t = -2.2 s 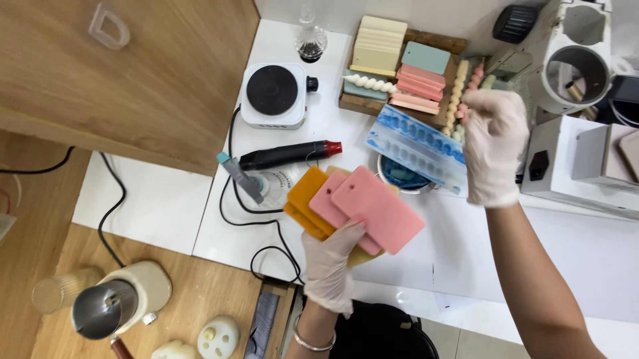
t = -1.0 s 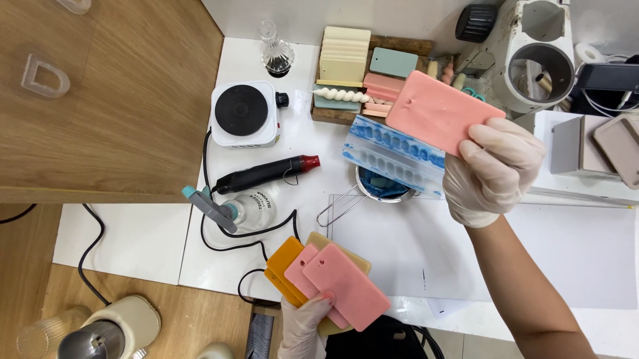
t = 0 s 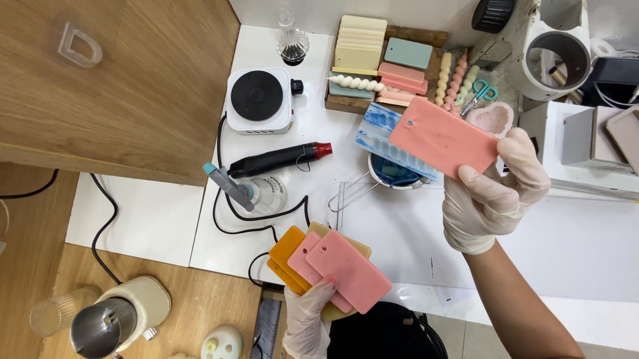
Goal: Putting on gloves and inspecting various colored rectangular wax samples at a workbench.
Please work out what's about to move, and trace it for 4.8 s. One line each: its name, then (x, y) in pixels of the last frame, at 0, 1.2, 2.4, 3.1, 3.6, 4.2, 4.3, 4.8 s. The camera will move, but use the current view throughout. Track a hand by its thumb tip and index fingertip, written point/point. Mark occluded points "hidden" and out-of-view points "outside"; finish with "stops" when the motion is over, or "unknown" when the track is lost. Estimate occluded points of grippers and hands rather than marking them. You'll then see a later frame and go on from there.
fanned bunch of orange and pink wax samples: (327, 270) (319, 228) (313, 260) (307, 247) (304, 253) (302, 261) (306, 261) (294, 271)
salmon pink wax sample: (444, 139) (359, 225) (333, 266) (331, 256) hidden hidden hidden hidden
salmon pink wax sample: (402, 74) (402, 74) (406, 67) (350, 230) (324, 252) (320, 259) (323, 261) (310, 268)
coral pink wax sample: (402, 85) (402, 85) (402, 85) (402, 85) (402, 85) (405, 45) (406, 37) (402, 46)
pale yellow wax sample: (347, 245) (324, 195) (332, 234) (308, 207) (316, 220) (313, 229) (316, 229) (301, 239)
left hand: (333, 278)/(315, 249) (343, 242)/(325, 207) (319, 261)/(312, 248) (328, 251)/(316, 225) (309, 257)/(296, 233) (303, 263)/(296, 243) (306, 265)/(298, 246) (295, 275)/(286, 255)
right hand: (445, 160)/(462, 175) (377, 267)/(374, 246) (401, 89)/(424, 56) (350, 261)/(369, 210) (419, 75)/(436, 60) (405, 77)/(422, 40) (407, 72)/(424, 32) (411, 44)/(416, 46)

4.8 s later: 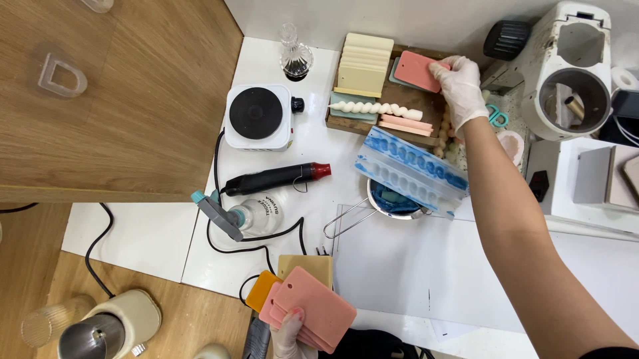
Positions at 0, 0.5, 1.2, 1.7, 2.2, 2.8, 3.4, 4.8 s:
fanned bunch of orange and pink wax samples: (297, 304) (306, 298) (309, 304) (330, 248) (316, 267) (340, 245) (324, 285) (317, 296)
salmon pink wax sample: (315, 306) (326, 299) (330, 309) (346, 260) (342, 286) (370, 251) (352, 286) (343, 303)
coral pink wax sample: (421, 72) (407, 77) (494, 85) (458, 262) (419, 288) (451, 110) (410, 59) (410, 59)
blue-green wax sample: (396, 73) (411, 61) hidden (371, 331) (336, 357) (350, 281) (329, 302) (316, 314)
pale yellow wax sample: (306, 268) (314, 261) (315, 264) (324, 192) hidden hidden (336, 215) (336, 215)
peach wax sample: (404, 128) (404, 128) (404, 128) (404, 128) (404, 128) (404, 128) (404, 128) (422, 69)
left hand: (298, 311)/(289, 284) (307, 306)/(299, 277) (313, 313)/(306, 281) (348, 263)/(331, 225) (327, 279)/(330, 232) (325, 250)/(332, 218) (311, 277)/(315, 268) (304, 292)/(318, 268)
right hand: (429, 64)/(434, 66) (401, 87)/(423, 70) (459, 110)/(455, 115) (430, 260)/(406, 270) (398, 302)/(378, 305) (453, 120)/(460, 105) (412, 99)/(423, 68) (437, 78)/(438, 69)

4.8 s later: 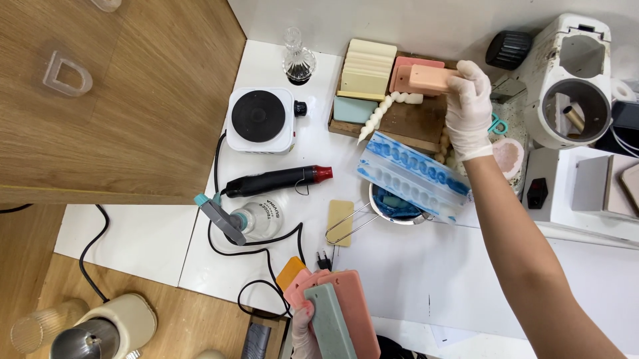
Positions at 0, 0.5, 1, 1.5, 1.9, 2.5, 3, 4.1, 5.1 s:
fanned bunch of orange and pink wax samples: (324, 304) (326, 308) (325, 306) (326, 307) (323, 305) (309, 334) outside outside outside
salmon pink wax sample: (354, 312) (356, 315) (355, 313) (356, 315) (354, 311) (347, 337) outside outside outside
blue-green wax sample: (329, 323) (330, 325) (329, 324) (330, 325) (330, 327) (324, 356) outside outside outside
pale yellow wax sample: (339, 222) (339, 222) (339, 222) (339, 222) (339, 222) (339, 222) (352, 241) outside (202, 278)
peach wax sample: (435, 79) (465, 115) (462, 122) (436, 77) (424, 79) (426, 93) (426, 93) hidden hidden
left hand: (312, 300)/(325, 276) (313, 300)/(323, 281) (310, 298)/(324, 276) (312, 299)/(324, 280) (307, 302)/(315, 274) (296, 337)/(312, 299) outside outside outside
right hand: (448, 88)/(450, 80) (466, 124)/(476, 131) (473, 126)/(483, 136) (447, 82)/(454, 72) (430, 90)/(435, 65) (339, 247)/(366, 213) (356, 243)/(363, 231) outside (230, 270)/(231, 249)

